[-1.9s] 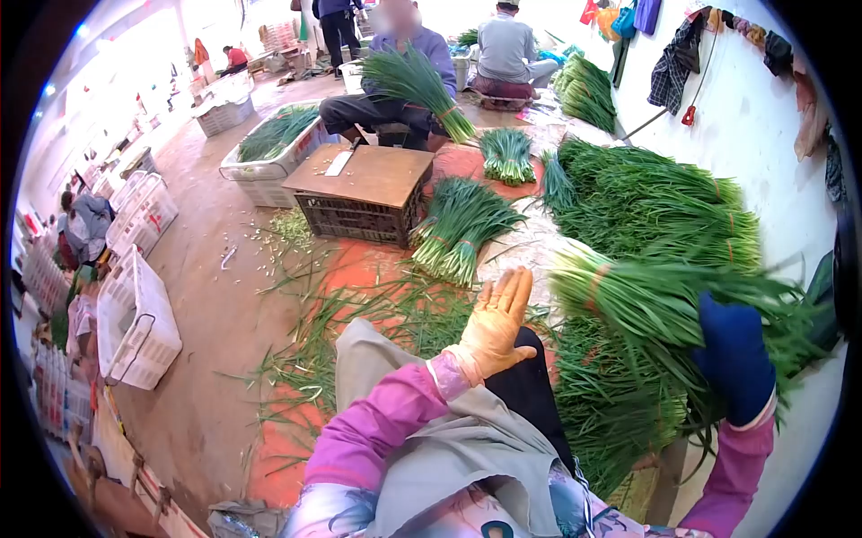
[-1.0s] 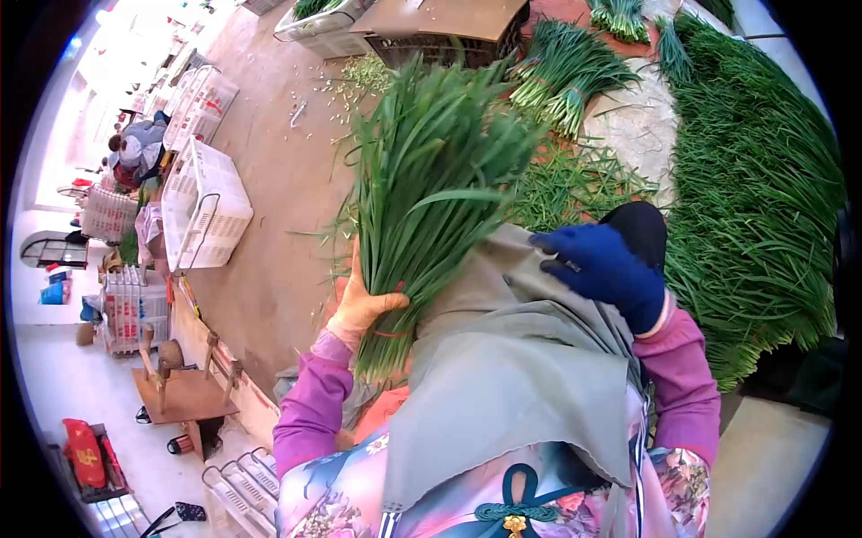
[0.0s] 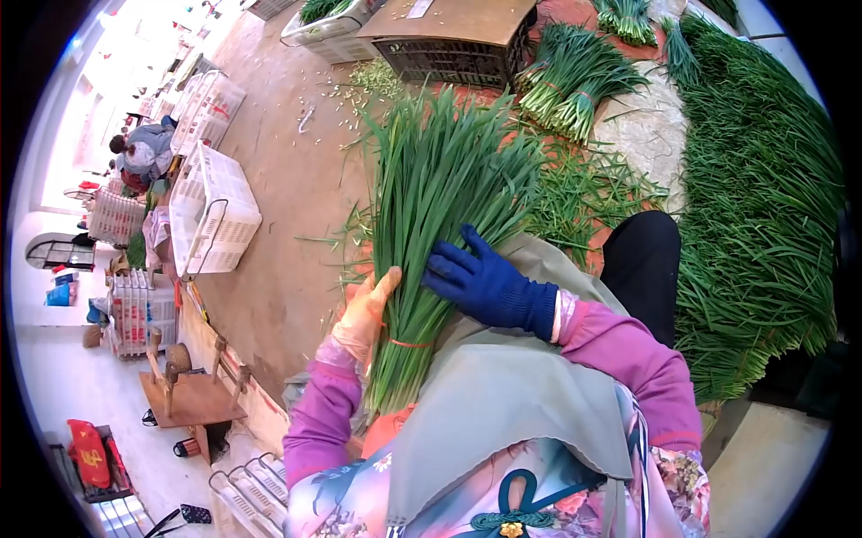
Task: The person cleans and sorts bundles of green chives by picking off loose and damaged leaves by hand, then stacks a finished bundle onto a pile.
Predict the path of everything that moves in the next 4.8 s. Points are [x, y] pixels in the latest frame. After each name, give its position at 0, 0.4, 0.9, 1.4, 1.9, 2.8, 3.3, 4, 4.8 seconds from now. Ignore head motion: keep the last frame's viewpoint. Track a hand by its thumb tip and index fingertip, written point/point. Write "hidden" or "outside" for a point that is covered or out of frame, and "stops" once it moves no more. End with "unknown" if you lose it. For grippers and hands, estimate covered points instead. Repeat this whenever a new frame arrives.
bundle of green chives with red band: [431, 235] [442, 234] [449, 234] [449, 229] [452, 239] [461, 237] [468, 234] [481, 237] [487, 236]
left hand: [389, 264]/[400, 261] [410, 273]/[415, 251] [409, 273]/[414, 255] [407, 276]/[409, 264] [408, 279]/[404, 260] [444, 283]/[417, 248] [447, 292]/[413, 252] [476, 302]/[417, 256] [472, 296]/[426, 255]
right hand: [454, 294]/[425, 278] [472, 296]/[444, 282] [483, 283]/[470, 266] [495, 152]/[491, 130] [544, 214]/[538, 213] [489, 381]/[494, 374] [537, 181]/[545, 156] [562, 156]/[557, 145] [546, 206]/[547, 182]

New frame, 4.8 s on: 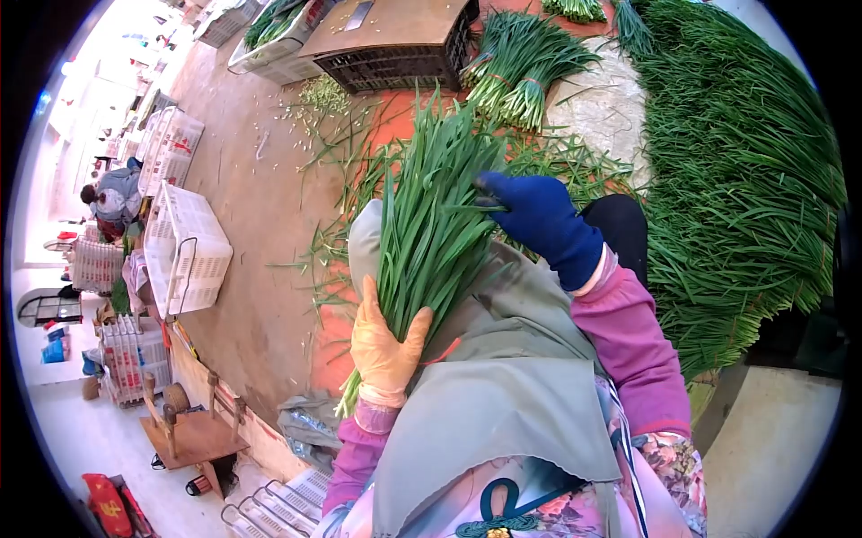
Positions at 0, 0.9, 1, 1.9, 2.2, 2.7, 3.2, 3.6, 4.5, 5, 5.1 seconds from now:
bundle of green chives with red band: [427, 250] [431, 249] [435, 251] [436, 253] [437, 257] [441, 253] [444, 251] stops
left hand: [421, 313]/[368, 279] [435, 319]/[370, 277] [435, 320]/[369, 279] [435, 318]/[370, 276] [447, 320]/[378, 275] [450, 321]/[379, 275] [450, 322]/[381, 276] [458, 325]/[395, 274] unknown
right hand: [485, 210]/[483, 184] [484, 207]/[490, 196] [519, 167]/[526, 167] [532, 128]/[519, 139] [452, 238]/[481, 243] [466, 230]/[484, 193] [478, 241]/[485, 231] [559, 150]/[556, 143] [518, 155]/[519, 148] [469, 232]/[487, 227] [508, 227]/[518, 220]

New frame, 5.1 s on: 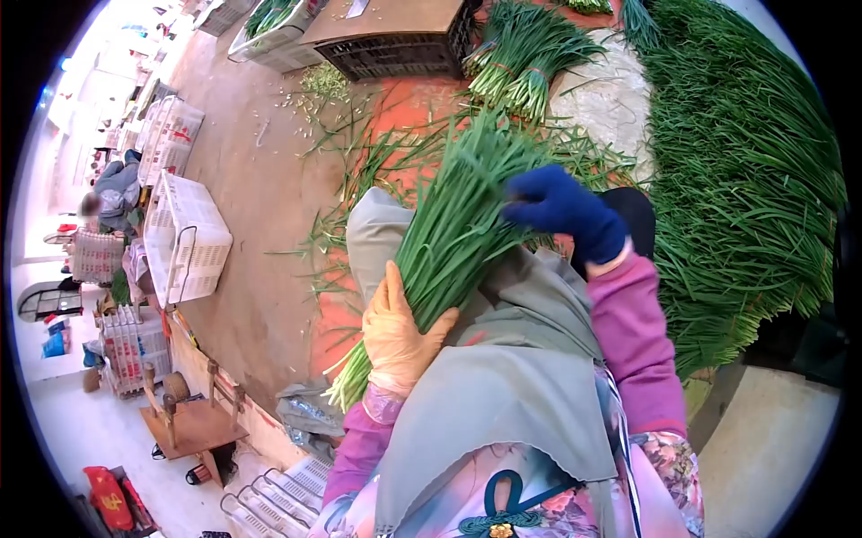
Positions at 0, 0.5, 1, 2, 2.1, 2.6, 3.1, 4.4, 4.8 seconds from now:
bundle of green chives with red band: [447, 246] [434, 255] [402, 260] [415, 255] [418, 250] [405, 259] [405, 257] [405, 251] [408, 250]
left hand: [449, 314]/[387, 261] [424, 255]/[414, 230] [352, 287]/[351, 269] [366, 268]/[327, 239] [378, 288]/[367, 262] [385, 296]/[375, 264] stops
right hand: [509, 218]/[519, 211] [446, 316]/[414, 302] [441, 305]/[419, 289] [432, 300]/[413, 284] [429, 301]/[412, 287] [553, 181]/[545, 172] [535, 218]/[536, 175] [563, 181]/[550, 191] [501, 221]/[492, 196]

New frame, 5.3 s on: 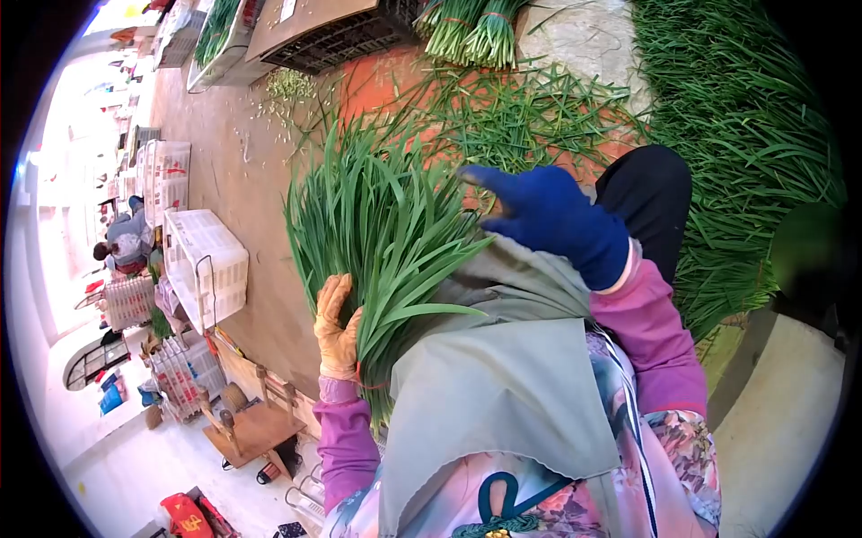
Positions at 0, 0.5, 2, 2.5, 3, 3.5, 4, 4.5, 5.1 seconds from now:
bundle of green chives with red band: [381, 262] [378, 263] [380, 270] [394, 272] [402, 261] [412, 257] [418, 252] stops
left hand: [364, 309]/[347, 283] [366, 306]/[350, 282] [395, 323]/[350, 285] [398, 346]/[389, 312] [403, 352]/[400, 318] [410, 351]/[405, 314] [417, 349]/[412, 311] stops
right hand: [484, 218]/[464, 175] [521, 147]/[510, 158] [429, 313]/[398, 289] [377, 152]/[379, 151] [384, 161]/[391, 151] [392, 154]/[377, 127] [423, 110]/[385, 68] [390, 112]/[349, 92] [414, 60]/[419, 73]

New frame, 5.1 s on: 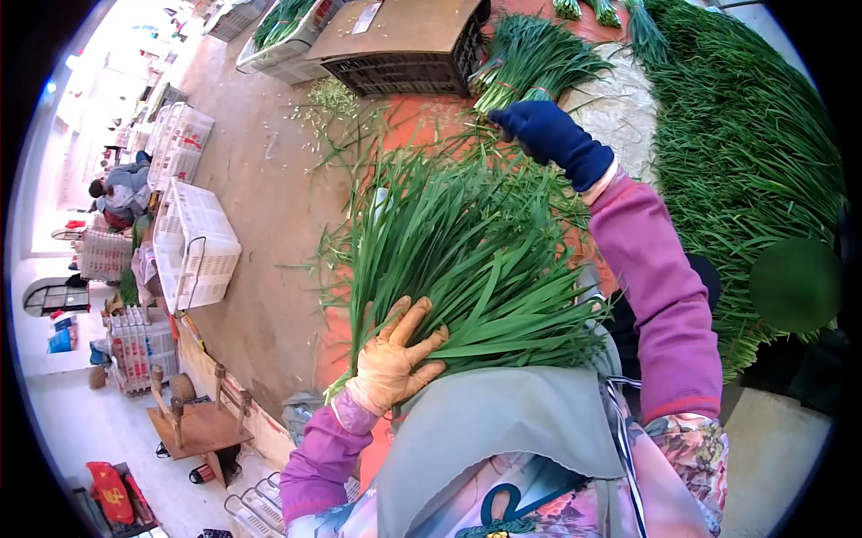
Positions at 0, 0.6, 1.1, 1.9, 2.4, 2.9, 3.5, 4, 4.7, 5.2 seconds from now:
bundle of green chives with red band: [454, 278] [451, 278] [452, 295] [452, 298] [375, 256] [409, 270] [408, 268] [392, 263] [379, 275] [389, 282]
left hand: [439, 369]/[445, 333] [442, 365]/[448, 331] [438, 359]/[448, 326] [391, 381]/[364, 348] [330, 372]/[351, 330] [389, 338]/[364, 280] [388, 277]/[365, 241] [364, 272]/[368, 259] [343, 290]/[355, 277] [341, 304]/[350, 291]
right hand: [503, 116]/[501, 129] [475, 118]/[479, 129] [427, 255]/[396, 207] [488, 320]/[469, 306] [614, 226]/[613, 207] [572, 244]/[569, 228] [547, 265]/[545, 243] [407, 317]/[365, 290] [418, 340]/[385, 308] [413, 352]/[395, 312]

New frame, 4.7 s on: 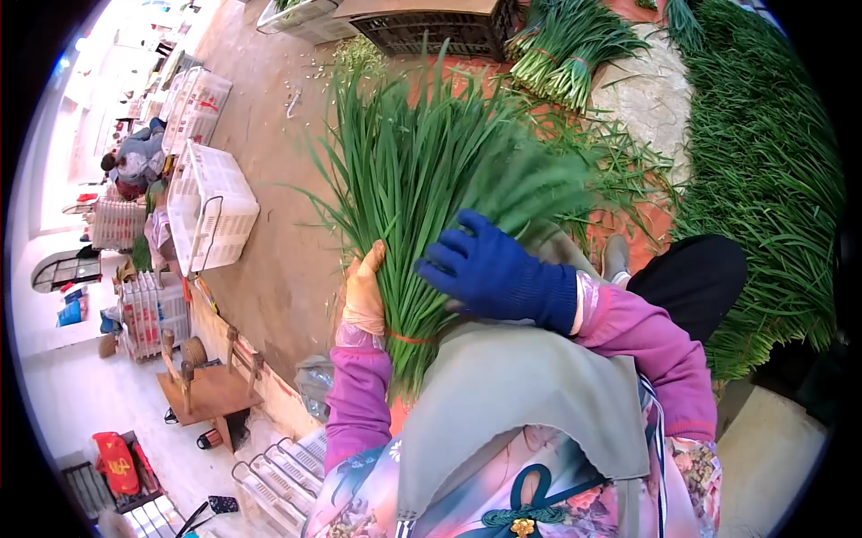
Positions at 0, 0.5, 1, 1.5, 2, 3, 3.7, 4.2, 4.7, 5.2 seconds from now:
bundle of green chives with red band: [420, 229] [429, 237] [438, 228] [427, 229] [431, 231] [462, 228] [458, 224] [453, 232] [448, 231] [445, 228]
left hand: [379, 243]/[392, 231] [375, 259]/[384, 246] [390, 257]/[395, 246] [390, 256]/[393, 245] [413, 260]/[410, 246] [418, 274]/[415, 254] [418, 271]/[415, 249] [389, 262]/[390, 247] [385, 258]/[391, 248] [383, 256]/[390, 248]
right hand: [459, 299]/[427, 263] [451, 312]/[435, 268] [431, 295]/[407, 258] [449, 297]/[425, 267] [407, 234]/[334, 215] [483, 78]/[448, 62] [444, 82]/[441, 82] [630, 46]/[606, 42] [575, 61]/[564, 68] [546, 178]/[555, 172]

